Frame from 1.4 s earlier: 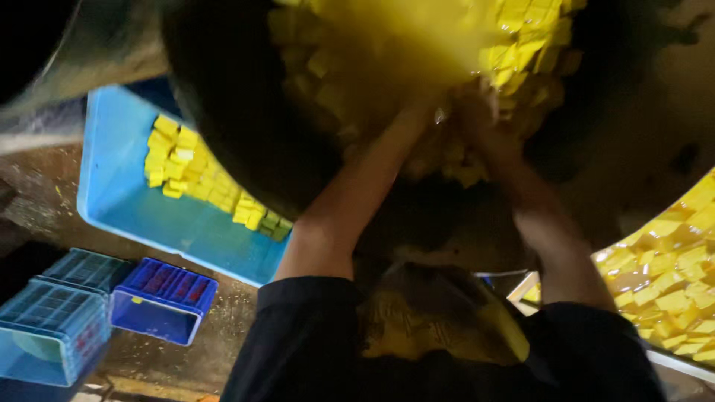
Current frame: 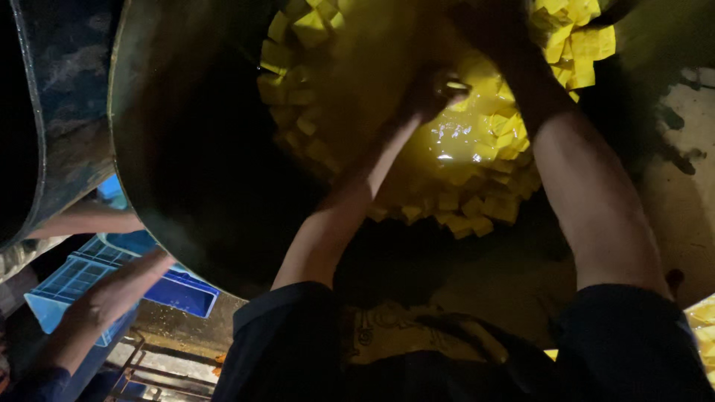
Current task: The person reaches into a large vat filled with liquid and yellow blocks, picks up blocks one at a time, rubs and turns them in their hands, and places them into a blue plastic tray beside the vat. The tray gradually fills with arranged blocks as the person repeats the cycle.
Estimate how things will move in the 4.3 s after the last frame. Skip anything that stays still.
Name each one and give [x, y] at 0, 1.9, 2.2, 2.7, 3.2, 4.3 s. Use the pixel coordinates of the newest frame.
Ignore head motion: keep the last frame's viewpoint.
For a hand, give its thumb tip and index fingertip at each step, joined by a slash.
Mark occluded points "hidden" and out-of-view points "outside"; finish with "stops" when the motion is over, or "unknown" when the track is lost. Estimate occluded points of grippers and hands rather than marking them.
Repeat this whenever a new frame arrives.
stack of yellow tofu blocks: [456, 89] [214, 170] [160, 243] [238, 251] [226, 177] hidden
left hand: [477, 92]/[468, 76] [156, 183]/[159, 165] [141, 253]/[128, 223] [242, 226]/[245, 192] [222, 175]/[246, 159] [446, 93]/[444, 77]
right hand: [445, 33]/outside [371, 88]/[380, 84] [300, 229]/[275, 202] [221, 294]/[189, 267] [220, 190]/[221, 165] [427, 177]/[437, 146]

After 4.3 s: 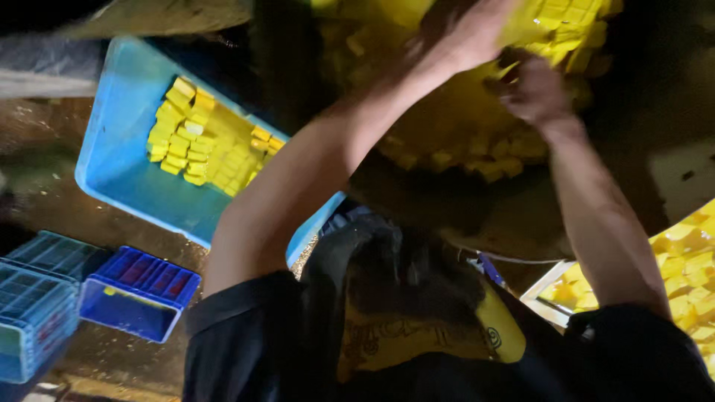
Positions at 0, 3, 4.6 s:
left hand: [490, 11]/outside outside [254, 214]/[270, 195]
right hand: [478, 89]/[486, 58] [332, 0]/outside [208, 182]/[211, 165]

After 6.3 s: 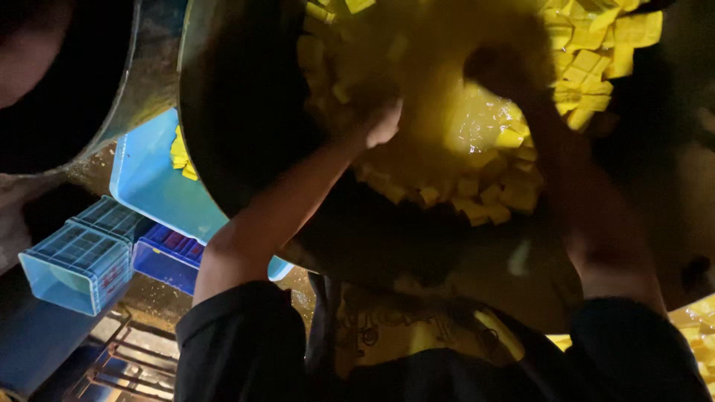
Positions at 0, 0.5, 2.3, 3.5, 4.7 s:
stack of yellow tofu blocks: hidden [402, 50] [307, 70] [228, 209] hidden
left hand: [404, 90]/[397, 68] [400, 54]/[393, 19] [246, 35]/[281, 27] [229, 188]/[233, 155] [284, 179]/[277, 173]

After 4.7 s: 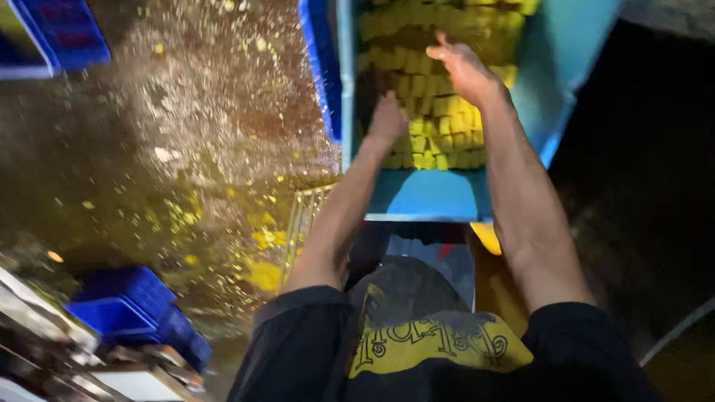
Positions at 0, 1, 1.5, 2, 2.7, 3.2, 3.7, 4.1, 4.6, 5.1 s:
stack of yellow tofu blocks: hidden hidden hidden hidden [692, 196] outside outside [702, 174] [518, 198] [509, 88]
left hand: [406, 105]/[393, 87] [584, 203]/[591, 196] [615, 182]/[616, 174] [669, 168]/[663, 164] outside unknown
right hand: [436, 56]/[416, 29] [571, 222]/[577, 216] [668, 210]/[680, 206] [712, 175]/outside outside [699, 188]/[701, 180] [594, 165]/[604, 154] outside [512, 216]/[577, 173] [509, 79]/[498, 69]

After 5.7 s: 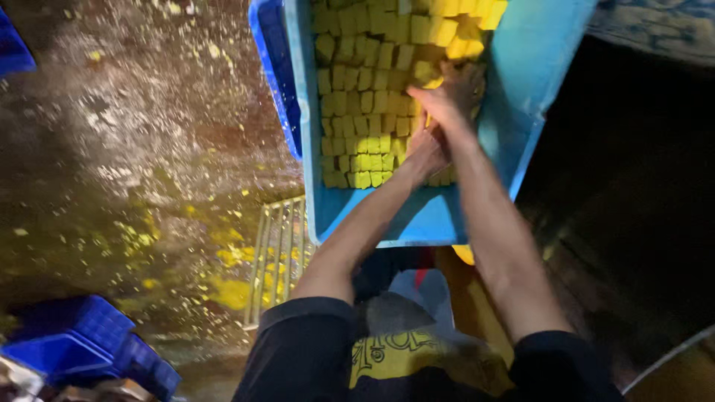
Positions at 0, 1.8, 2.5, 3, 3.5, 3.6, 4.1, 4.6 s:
stack of yellow tofu blocks: hidden hidden [636, 187] [614, 169] [699, 118] outside outside [548, 235]
left hand: [450, 144]/[455, 115] [602, 111]/[627, 99] [636, 156]/[638, 152] [639, 148]/[640, 147] outside outside outside [525, 184]/[564, 165]
right hand: [406, 81]/[439, 48] [688, 122]/[677, 125] [658, 212]/[651, 212] [683, 181]/[677, 172] unknown

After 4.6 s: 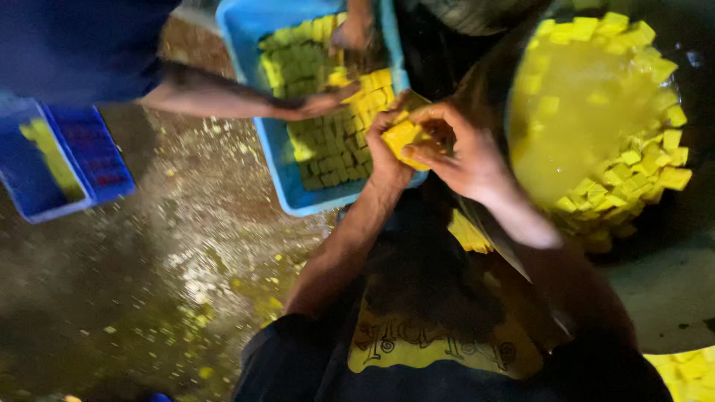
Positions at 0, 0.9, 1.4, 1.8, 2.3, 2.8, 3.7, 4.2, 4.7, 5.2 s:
stack of yellow tofu blocks: [410, 134] [387, 166] hidden hidden hidden hidden hidden hidden hidden hidden
stack of yellow tofu blocks: hidden hidden hidden hidden hidden [472, 115] [539, 144] [530, 109] [511, 39] [423, 112]
left hand: [392, 114]/[410, 93] [378, 155]/[371, 158] [589, 141]/[603, 121] [502, 135]/[513, 126] [497, 124]/[503, 115] [474, 107]/[474, 101] [551, 120]/[557, 118] unknown
right hand: [411, 149]/[423, 110] [370, 165]/[376, 147] [607, 206]/[635, 185] [502, 202]/[509, 191] [580, 119]/[585, 127] unknown

